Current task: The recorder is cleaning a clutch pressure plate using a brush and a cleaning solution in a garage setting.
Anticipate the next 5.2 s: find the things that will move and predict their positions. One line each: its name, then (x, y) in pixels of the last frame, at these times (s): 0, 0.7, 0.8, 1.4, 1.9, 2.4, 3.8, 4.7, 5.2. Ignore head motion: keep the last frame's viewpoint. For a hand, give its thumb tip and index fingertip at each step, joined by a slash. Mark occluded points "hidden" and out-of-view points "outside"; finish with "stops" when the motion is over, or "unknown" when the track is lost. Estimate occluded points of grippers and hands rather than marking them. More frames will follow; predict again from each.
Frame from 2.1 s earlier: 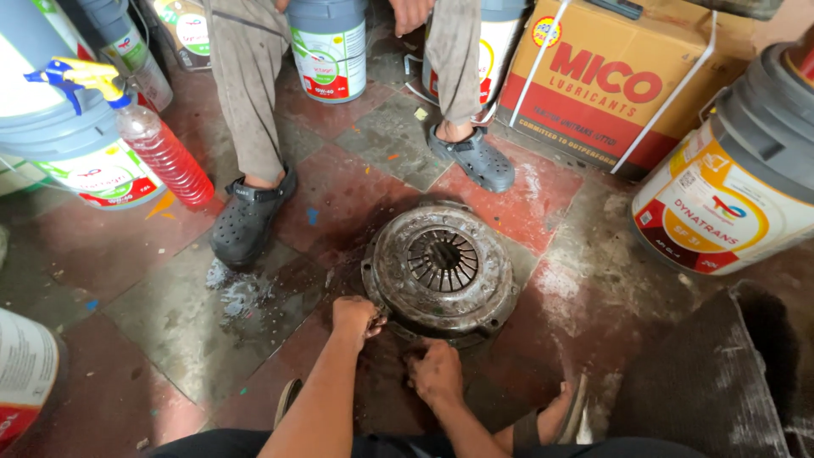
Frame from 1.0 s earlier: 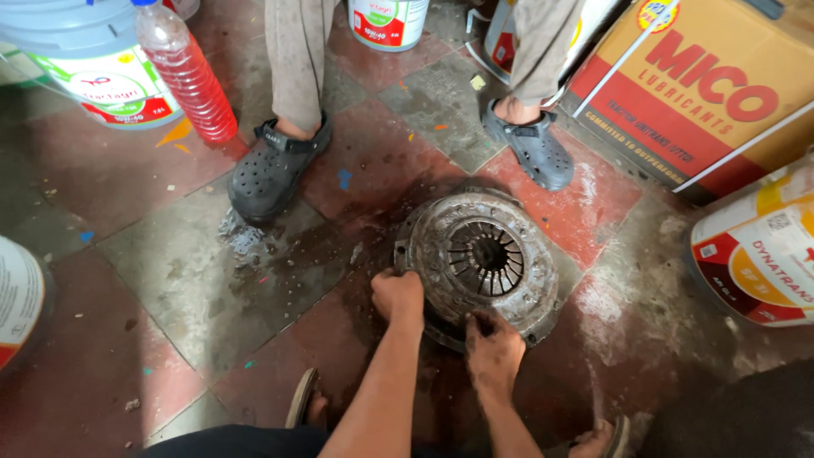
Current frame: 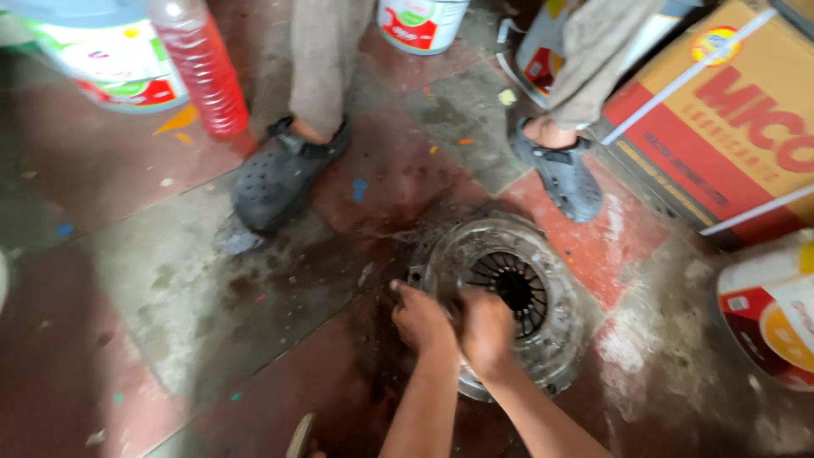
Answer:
round metal clutch pressure plate: (501, 300) (501, 300) (501, 300) (501, 300) (501, 300) (501, 300) (509, 277) (581, 272) (583, 255)
small dark scrubbing brush: (455, 305) (560, 358) (574, 365) (655, 405) (600, 391) hidden hidden hidden hidden
left hand: (394, 280)/(414, 303) (455, 287)/(411, 293) (497, 311)/(476, 268) (535, 367)/(540, 334) (564, 408)/(552, 342) (427, 297)/(420, 289) (419, 214)/(414, 226) (504, 178)/(483, 189) (612, 225)/(601, 179)
right hand: (451, 308)/(451, 297) (563, 410)/(549, 390) (616, 416)/(603, 395) (658, 395)/(656, 387) (607, 373)/(608, 376) (565, 343)/(557, 342) (630, 309)/(615, 313) (762, 256)/(696, 256) (721, 234)/(670, 240)

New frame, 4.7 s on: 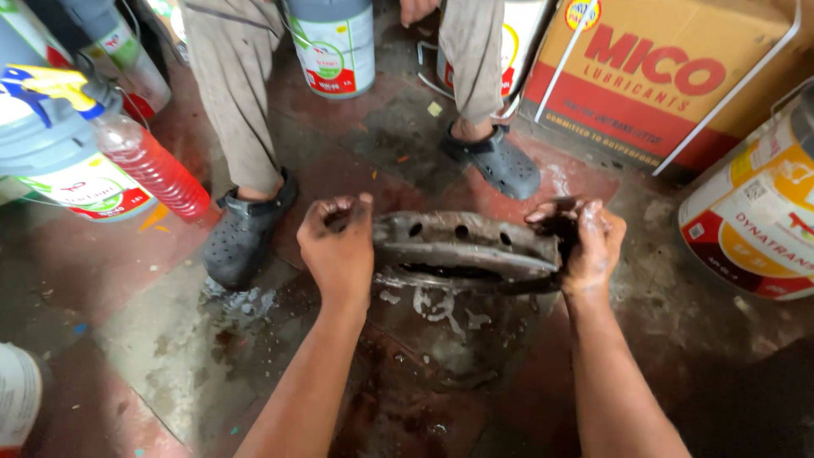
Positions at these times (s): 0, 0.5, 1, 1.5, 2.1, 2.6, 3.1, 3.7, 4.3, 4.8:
round metal clutch pressure plate: (460, 254) (468, 239) (457, 248) (464, 233) (473, 224) (480, 224) (452, 230) (436, 239) (436, 239) (445, 263)
left hand: (364, 196)/(354, 209) (450, 211)/(429, 178) (528, 206)/(461, 196) (524, 159)/(458, 166) (537, 157)/(473, 169) (518, 153)/(458, 170) (473, 179)/(422, 169) (456, 199)/(415, 178) (444, 205)/(402, 188) (451, 248)/(432, 232)
right hand: (593, 202)/(558, 215) (586, 190)/(558, 205) (584, 193)/(562, 204) (443, 266)/(466, 241) (425, 251)/(430, 241) (438, 238)/(455, 196) (516, 204)/(511, 193) (471, 139)/(476, 154) (466, 145)/(453, 150) (469, 149)/(446, 154)

